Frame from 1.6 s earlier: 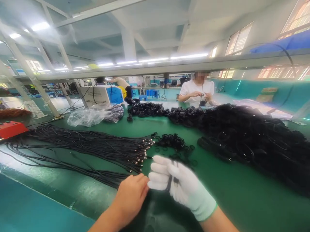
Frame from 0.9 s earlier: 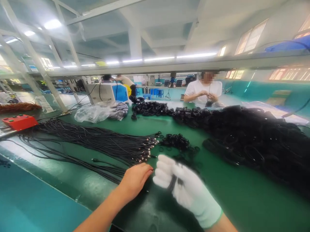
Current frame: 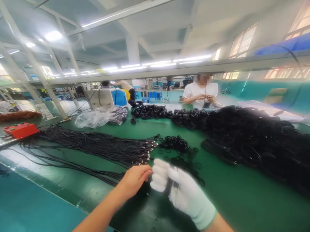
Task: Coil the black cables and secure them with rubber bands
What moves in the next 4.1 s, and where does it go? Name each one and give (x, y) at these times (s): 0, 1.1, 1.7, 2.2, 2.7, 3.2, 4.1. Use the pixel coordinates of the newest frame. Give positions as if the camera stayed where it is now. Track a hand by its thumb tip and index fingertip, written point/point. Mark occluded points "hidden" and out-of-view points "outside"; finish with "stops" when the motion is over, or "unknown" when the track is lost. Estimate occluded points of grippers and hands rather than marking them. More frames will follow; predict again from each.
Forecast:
black cable: (170, 186) (166, 204) (163, 191) (166, 207) (162, 202) (166, 193) (166, 187)
right hand: (171, 171)/(161, 164) (161, 194)/(151, 198) (161, 206)/(154, 221) outside (161, 215)/(151, 210) (161, 220)/(154, 173) (159, 194)/(151, 188)

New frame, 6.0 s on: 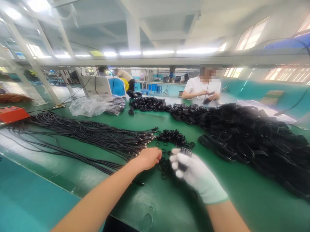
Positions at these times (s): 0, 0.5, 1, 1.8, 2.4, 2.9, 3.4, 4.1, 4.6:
black cable: (184, 159) (180, 160) (182, 158) (176, 164) (170, 170) (172, 166) (180, 168) (167, 170) (165, 169)
black rubber band: hidden (156, 159) (159, 160) (161, 164) (164, 169) (165, 169) (172, 165) hidden hidden
left hand: (155, 160)/(158, 159) (152, 159)/(155, 158) (158, 160)/(158, 161) (151, 189)/(151, 187) (162, 186)/(169, 158) (163, 174)/(166, 177) (168, 162)/(168, 156) (159, 161)/(167, 157) (156, 163)/(167, 160)
right hand: (178, 154)/(176, 151) (172, 157)/(172, 152) (170, 155)/(173, 150) unknown

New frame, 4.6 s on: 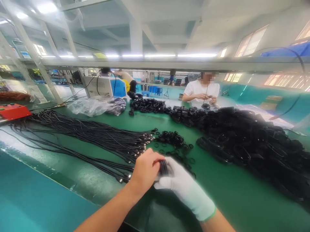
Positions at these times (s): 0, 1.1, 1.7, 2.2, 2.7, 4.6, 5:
black cable: (163, 168) (232, 139) hidden hidden hidden hidden hidden
black cable: hidden hidden hidden hidden (131, 159) (177, 172) (166, 191)
left hand: (154, 163)/(165, 160) (140, 160)/(139, 158) (140, 170)/(140, 168) (95, 162)/(99, 161) (109, 146)/(113, 147) (157, 171)/(159, 178) (162, 168)/(161, 168)
right hand: (158, 185)/(157, 161) (228, 141)/(233, 135) (243, 138)/(243, 133) (155, 178)/(156, 165) (166, 149)/(150, 160) (179, 155)/(167, 151) (170, 184)/(151, 184)

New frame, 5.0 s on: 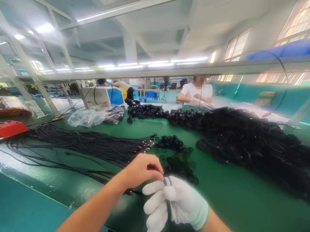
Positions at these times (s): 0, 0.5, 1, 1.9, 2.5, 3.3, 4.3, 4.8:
black cable: (168, 200) (168, 187) (172, 182) (165, 189) (168, 176) (162, 204) (163, 198) (167, 203)
left hand: (162, 175)/(162, 175) (162, 191)/(158, 193) (150, 178)/(152, 185) (149, 173)/(151, 183) (158, 187)/(156, 195) (157, 183)/(157, 183) (157, 192)/(162, 189) (160, 193)/(171, 187)
right hand: (170, 192)/(152, 193) (165, 177)/(156, 174) (174, 168)/(161, 163) (164, 178)/(157, 173) (162, 170)/(158, 164) (160, 194)/(152, 199) (162, 216)/outside (165, 227)/outside

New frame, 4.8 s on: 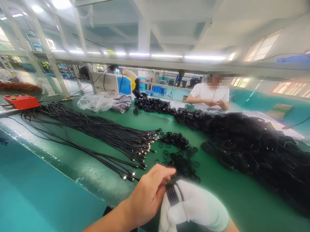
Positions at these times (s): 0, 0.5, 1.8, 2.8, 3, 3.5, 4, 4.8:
black cable: (173, 195) (167, 188) (164, 179) (185, 163) (181, 163) (182, 166) (179, 164) (174, 172)
black rubber band: hidden hidden hidden (159, 163) (160, 165) (165, 161) (163, 177) (164, 175)
left hand: (166, 185)/(178, 181) (162, 176)/(174, 177) (159, 172)/(160, 171) (156, 165)/(157, 164) (159, 161)/(159, 164) (163, 158)/(162, 166) (157, 181)/(162, 175) (160, 174)/(162, 182)
right hand: (172, 217)/(167, 231) (186, 173)/(170, 178) (155, 184)/(154, 185) (180, 157)/(177, 155) (174, 158)/(175, 154) (180, 172)/(169, 161) (172, 172)/(168, 158) (163, 184)/(164, 168)

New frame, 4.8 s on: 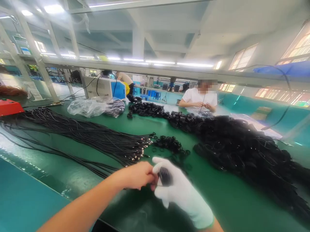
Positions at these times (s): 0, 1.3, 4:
black cable: (166, 177) (160, 175) hidden
left hand: (153, 180)/(154, 188) (154, 161)/(163, 159) (95, 145)/(102, 145)
right hand: (155, 190)/(156, 173) (165, 165)/(153, 166) unknown

